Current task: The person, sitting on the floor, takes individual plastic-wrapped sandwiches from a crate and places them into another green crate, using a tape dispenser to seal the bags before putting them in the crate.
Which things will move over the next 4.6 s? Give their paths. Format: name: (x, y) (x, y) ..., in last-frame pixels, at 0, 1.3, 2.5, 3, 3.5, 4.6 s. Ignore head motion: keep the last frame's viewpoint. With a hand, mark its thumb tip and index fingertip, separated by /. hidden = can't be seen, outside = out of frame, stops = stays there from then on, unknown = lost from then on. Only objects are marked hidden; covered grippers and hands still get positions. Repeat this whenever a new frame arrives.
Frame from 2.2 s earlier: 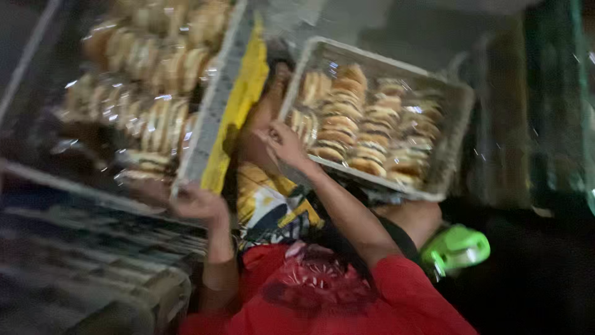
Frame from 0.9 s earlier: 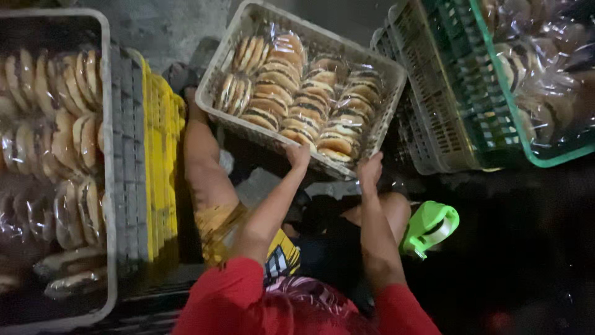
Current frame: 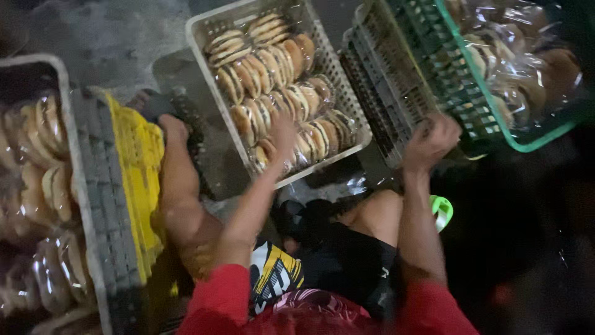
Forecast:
white crate of sandwiches: (277, 91) (266, 87) (328, 139) (321, 128) (316, 191) (316, 191)
green crate of sandwiches: (516, 65) (516, 65) (516, 65) (562, 36) (529, 87) (364, 97)
left hand: (305, 132)/(294, 115) (251, 150)/(229, 150) (294, 179)/(291, 161) (315, 188)/(318, 169) (319, 190)/(320, 173) (224, 115)/(210, 117)
right hand: (413, 125)/(420, 116) (314, 111)/(321, 108) (502, 132)/(502, 133) (538, 114)/(525, 96) (449, 149)/(441, 136) (432, 133)/(430, 137)

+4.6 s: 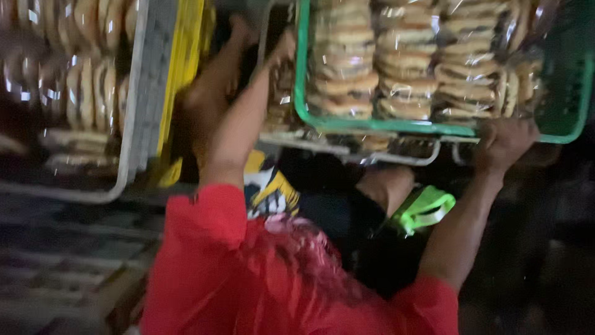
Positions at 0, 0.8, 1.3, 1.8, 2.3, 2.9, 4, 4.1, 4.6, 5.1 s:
green crate of sandwiches: (442, 61) (398, 77) (394, 80) (392, 87) (426, 83) (431, 93) stops
plastic-wrapped sandwich: (342, 106) (342, 106) (342, 106) (342, 106) (342, 106) (281, 80) (332, 175) (332, 182) (336, 206) (349, 210)
left hand: (281, 30)/(266, 27) (254, 21)/(240, 17) (233, 21)/(217, 15) (265, 78)/(264, 49) (287, 102)/(281, 92) (242, 59)/(250, 52) (341, 174)/(351, 154) (342, 169)/(350, 161) (345, 167)/(352, 167) (366, 184)/(372, 173)
right hand: (486, 130)/(479, 135) (448, 138)/(444, 146) (438, 145)/(435, 152) (459, 146)/(454, 152) (464, 147)/(453, 151) (354, 131)/(350, 123) (368, 164)/(360, 168) (359, 170)/(352, 173) (366, 188)/(364, 187) (375, 192)/(382, 193)

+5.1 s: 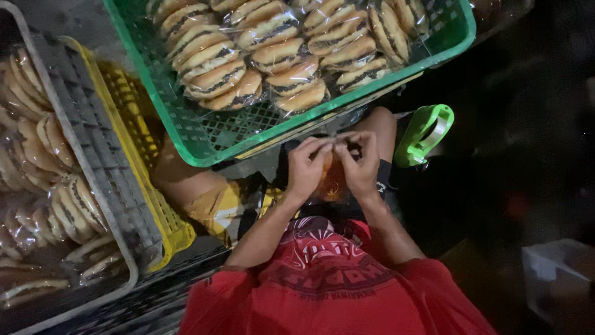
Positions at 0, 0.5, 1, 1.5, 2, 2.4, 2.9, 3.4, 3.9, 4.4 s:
plastic-wrapped sandwich: (331, 177) (340, 168) (346, 173) (330, 168) (331, 166) (303, 141) (225, 103) (242, 115) stops
plastic-wrapped sandwich: (233, 94) (233, 94) (233, 94) (233, 94) (233, 94) (233, 94) (219, 71) (258, 116) (301, 155) (324, 158)
left hand: (327, 146)/(326, 133) (343, 147)/(340, 149) (345, 153)/(346, 142) (327, 148)/(328, 137) (321, 149)/(316, 139) (306, 144)/(298, 124) (197, 65)/(194, 59) (260, 131)/(236, 100) (290, 145)/(294, 134) (320, 129)/(320, 125)
right hand: (339, 148)/(346, 144) (351, 149)/(354, 153) (416, 165)/(420, 158) (410, 152)/(412, 154) (336, 161)/(342, 147) (314, 143)/(328, 125) (242, 115)/(226, 96) (280, 97)/(280, 94) (310, 123)/(308, 125) (335, 135)/(335, 135)

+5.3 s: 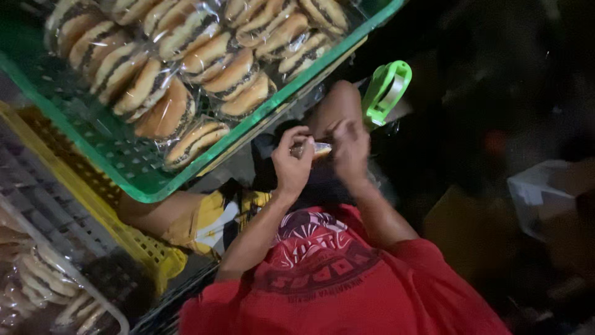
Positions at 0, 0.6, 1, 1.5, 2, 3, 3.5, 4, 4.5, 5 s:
plastic-wrapped sandwich: (314, 151) (308, 155) (292, 158) (244, 77) (170, 128) (174, 120) stops
plastic-wrapped sandwich: (165, 112) (165, 112) (165, 112) (165, 112) (157, 81) (228, 131) (248, 162) (273, 167) (279, 149) (305, 141)
left hand: (309, 140)/(305, 133) (295, 143)/(294, 133) (275, 142)/(272, 135) (201, 101)/(216, 97) (170, 95)/(157, 86) (219, 137)/(217, 108) (248, 155)/(238, 126) (260, 131)/(257, 122) (275, 131)/(267, 126) (296, 128)/(290, 118)
right hand: (346, 127)/(346, 128) (371, 135)/(371, 135) (294, 158)/(296, 140) (241, 118)/(244, 67) (186, 121)/(154, 116) (259, 102)/(261, 103) (263, 135)/(261, 132) (274, 137)/(277, 131) (284, 130)/(282, 122) (332, 121)/(332, 122)

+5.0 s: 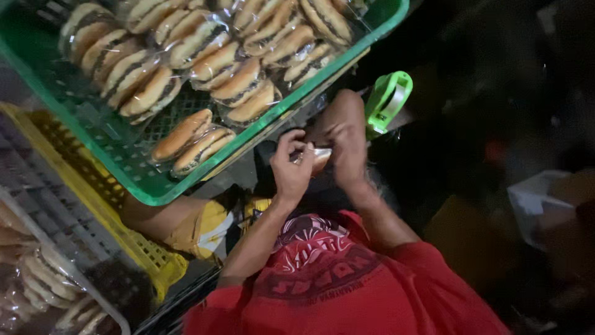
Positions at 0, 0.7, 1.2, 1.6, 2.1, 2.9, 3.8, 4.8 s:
plastic-wrapped sandwich: (316, 160) (302, 164) (286, 165) (232, 87) (164, 120) (169, 113) stops
plastic-wrapped sandwich: (151, 94) (151, 94) (151, 94) (151, 94) (78, 71) (271, 165) (267, 187) (306, 164)
left hand: (307, 146)/(301, 137) (290, 155)/(289, 140) (280, 157)/(272, 137) (198, 128)/(189, 109) (12, 82)/(21, 75) (236, 185)/(236, 142) (253, 152)/(251, 148) (299, 151)/(294, 142)
right hand: (340, 140)/(341, 140) (358, 145)/(358, 144) (292, 163)/(291, 146) (229, 128)/(225, 72) (177, 123)/(156, 110) (269, 126)/(270, 133) (269, 156)/(269, 157) (342, 136)/(344, 136)

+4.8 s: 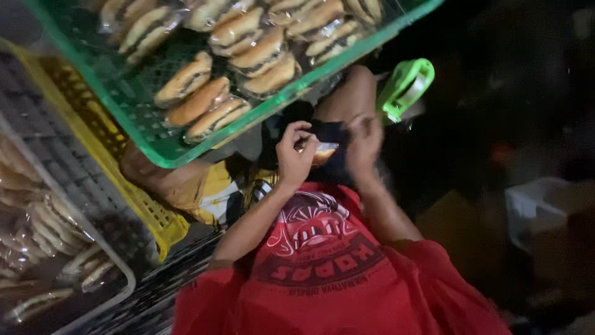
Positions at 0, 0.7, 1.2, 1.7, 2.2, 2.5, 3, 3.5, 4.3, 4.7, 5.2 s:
plastic-wrapped sandwich: (321, 154) (317, 149) (288, 133) (242, 27) (172, 46) (162, 45) stops
plastic-wrapped sandwich: (149, 33) (149, 33) (149, 33) (149, 33) (139, 10) outside (264, 82) (243, 115) (289, 109) (331, 111) (325, 120)
left hand: (313, 137)/(308, 126) (306, 134)/(305, 124) (272, 120)/(267, 111) (199, 67)/(191, 48) (134, 30)/(124, 18) (100, 18)/(105, 6) (165, 90)/(175, 46) (230, 95)/(230, 84) (278, 90)/(265, 75) (326, 98)/(324, 98) (317, 105)/(320, 89)
right hand: (359, 123)/(361, 124) (375, 132)/(375, 136) (291, 141)/(292, 120) (242, 58)/(249, 10) (170, 54)/(157, 33) outside (224, 42)/(225, 47) (246, 87)/(246, 82) (293, 95)/(294, 85) (337, 101)/(342, 104) (394, 91)/(390, 94)

